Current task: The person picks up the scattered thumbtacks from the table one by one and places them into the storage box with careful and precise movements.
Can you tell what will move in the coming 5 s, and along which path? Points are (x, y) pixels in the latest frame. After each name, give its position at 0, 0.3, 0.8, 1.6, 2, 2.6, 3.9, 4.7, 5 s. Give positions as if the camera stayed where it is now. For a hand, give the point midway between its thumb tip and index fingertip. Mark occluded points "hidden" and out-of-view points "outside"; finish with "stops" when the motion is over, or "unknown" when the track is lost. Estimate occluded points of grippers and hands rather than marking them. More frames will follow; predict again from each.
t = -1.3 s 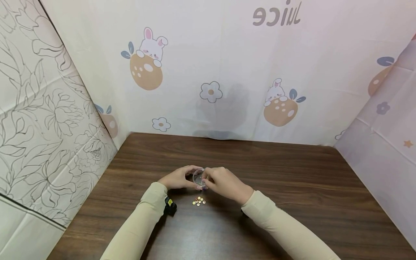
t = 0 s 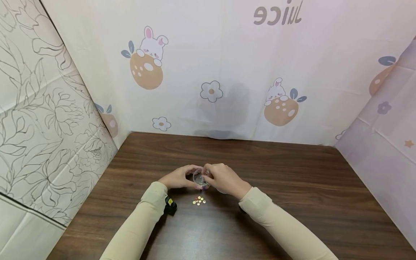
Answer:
gold thumbtack: (204, 201) (204, 201) (204, 201) (204, 201) (204, 201) (203, 202) (203, 178) (202, 175) hidden
right hand: (209, 177) (209, 185) (210, 199) (211, 203) (211, 203) (211, 203) (209, 179) (208, 175) (208, 176)

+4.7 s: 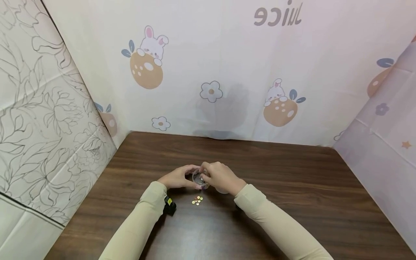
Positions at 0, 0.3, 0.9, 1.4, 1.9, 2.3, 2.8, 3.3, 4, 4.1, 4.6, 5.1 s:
gold thumbtack: (202, 198) (202, 198) (202, 198) (202, 198) (201, 199) (201, 198) (202, 199) (202, 197) (205, 180) stops

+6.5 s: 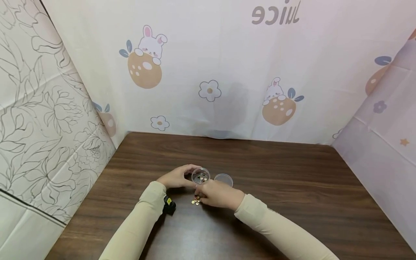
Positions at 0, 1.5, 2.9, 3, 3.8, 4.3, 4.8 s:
gold thumbtack: (198, 197) (199, 199) (201, 198) (201, 198) (203, 179) (201, 176) hidden
right hand: (204, 199) (208, 201) (209, 199) (209, 199) (210, 180) (207, 178) (206, 176)

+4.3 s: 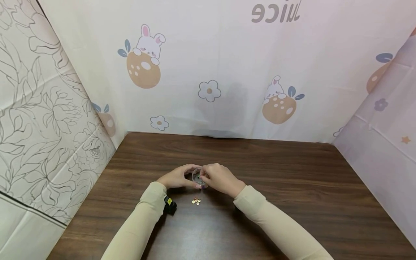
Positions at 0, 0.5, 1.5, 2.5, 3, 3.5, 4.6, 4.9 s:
gold thumbtack: (199, 201) (199, 201) (199, 201) (198, 200) (199, 200) (199, 201) (199, 199) (199, 192)

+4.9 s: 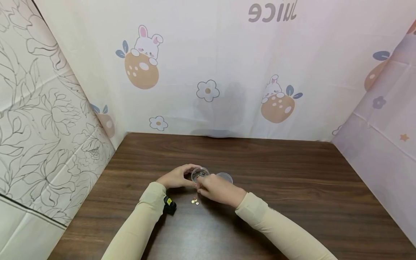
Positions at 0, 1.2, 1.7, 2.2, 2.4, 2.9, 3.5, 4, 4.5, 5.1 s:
gold thumbtack: (198, 191) (201, 176) hidden hidden hidden hidden hidden hidden hidden hidden
gold thumbtack: (197, 204) (197, 204) (197, 204) (197, 204) (196, 203) (196, 203) (197, 202) (197, 199) (198, 184) (202, 179)
right hand: (204, 191) (207, 177) (204, 187) (203, 204) (204, 204) (204, 204) (204, 202) (204, 200) (204, 185) (207, 179)

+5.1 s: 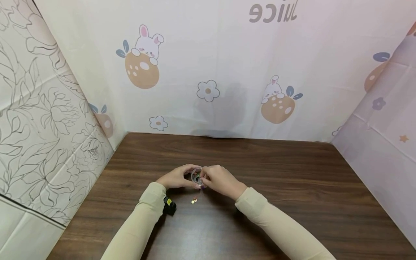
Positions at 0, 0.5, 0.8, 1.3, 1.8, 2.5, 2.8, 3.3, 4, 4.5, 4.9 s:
gold thumbtack: (196, 199) (196, 199) (196, 199) (196, 199) (195, 198) (195, 198) (195, 197) (196, 188) (199, 180) (200, 179) hidden
right hand: (207, 179) (207, 179) (206, 181) (203, 195) (201, 198) (201, 199) (201, 194) (202, 187) (206, 181) (207, 180) (205, 185)

